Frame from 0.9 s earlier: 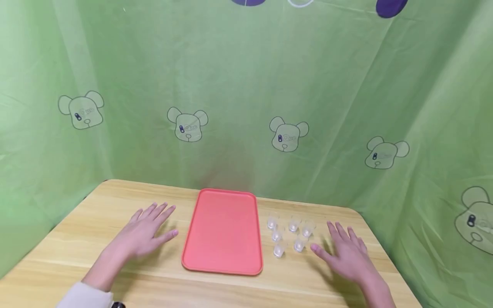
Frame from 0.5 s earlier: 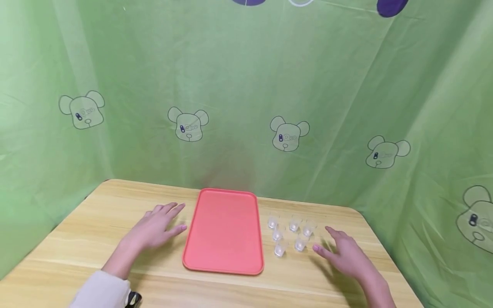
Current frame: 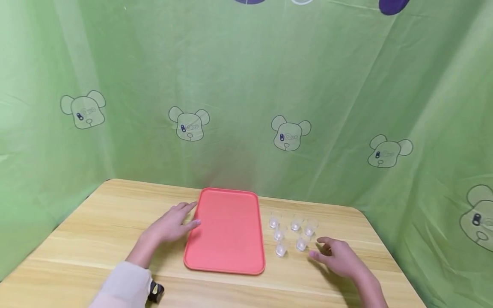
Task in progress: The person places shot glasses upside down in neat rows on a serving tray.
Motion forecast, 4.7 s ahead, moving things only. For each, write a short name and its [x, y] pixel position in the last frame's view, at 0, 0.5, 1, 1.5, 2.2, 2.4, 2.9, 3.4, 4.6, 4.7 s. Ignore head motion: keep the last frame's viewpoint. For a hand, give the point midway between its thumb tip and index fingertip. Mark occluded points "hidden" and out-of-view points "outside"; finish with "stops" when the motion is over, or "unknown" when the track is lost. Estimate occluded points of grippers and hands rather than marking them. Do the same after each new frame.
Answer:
clear shot glass: [302, 242] [302, 242] [302, 242] [302, 242] [303, 242] [303, 242] [303, 239] [302, 223] [253, 200] [251, 200]
right hand: [325, 246] [320, 244] [318, 245] [316, 246] [311, 244] [311, 244] [311, 244] [309, 229] [264, 206] [262, 205]

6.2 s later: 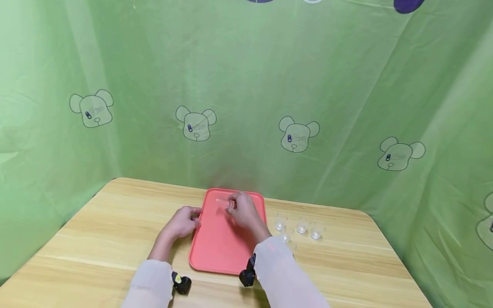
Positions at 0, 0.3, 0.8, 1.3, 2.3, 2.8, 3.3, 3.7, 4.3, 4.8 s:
right hand: [240, 204] [238, 205] [232, 204] [229, 205] [231, 203] [240, 192] [256, 187] [271, 185] [296, 189] [317, 204]

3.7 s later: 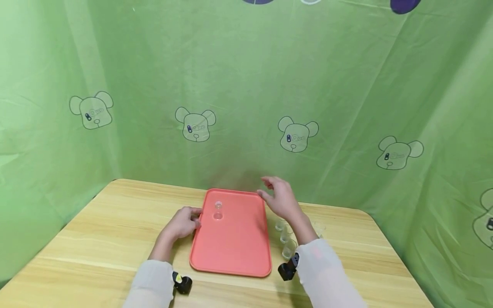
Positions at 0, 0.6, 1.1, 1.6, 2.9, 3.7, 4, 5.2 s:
clear shot glass: [319, 230] [319, 230] [319, 230] [319, 230] [318, 231] [321, 222] [320, 207] [270, 190]
right hand: [271, 185] [296, 189] [317, 204] [324, 217] [326, 235] [328, 225] [327, 214] [280, 196]

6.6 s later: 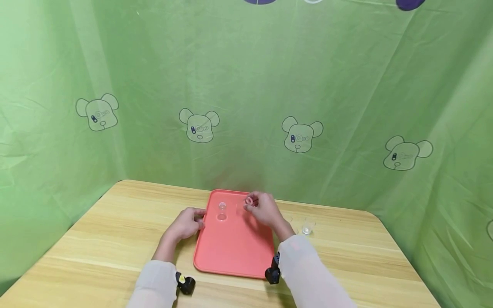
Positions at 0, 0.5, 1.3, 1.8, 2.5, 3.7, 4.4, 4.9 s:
clear shot glass: [244, 204] [241, 206] [236, 211] stops
right hand: [257, 203] [252, 202] [247, 205] [246, 207] [246, 207] [275, 188] [306, 199] [314, 209]

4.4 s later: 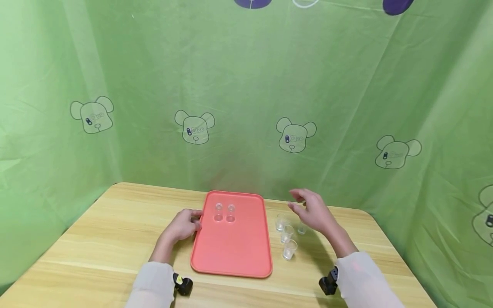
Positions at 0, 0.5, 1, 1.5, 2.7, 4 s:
clear shot glass: [302, 228] [302, 228] [302, 228] [302, 228] [304, 224] [291, 201]
right hand: [301, 198] [309, 208] [310, 216] [311, 220] [312, 228] [301, 205]

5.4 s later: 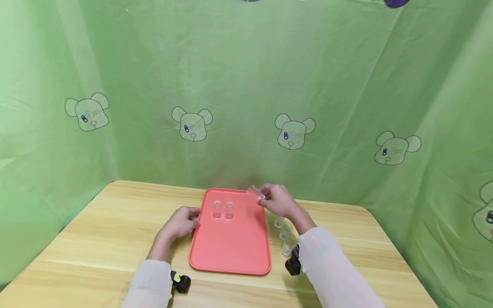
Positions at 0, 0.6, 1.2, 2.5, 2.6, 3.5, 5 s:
clear shot glass: [257, 193] [251, 203] [247, 205] [241, 211] stops
right hand: [269, 197] [264, 202] [259, 201] [253, 209] [253, 209] [261, 198] [307, 220]

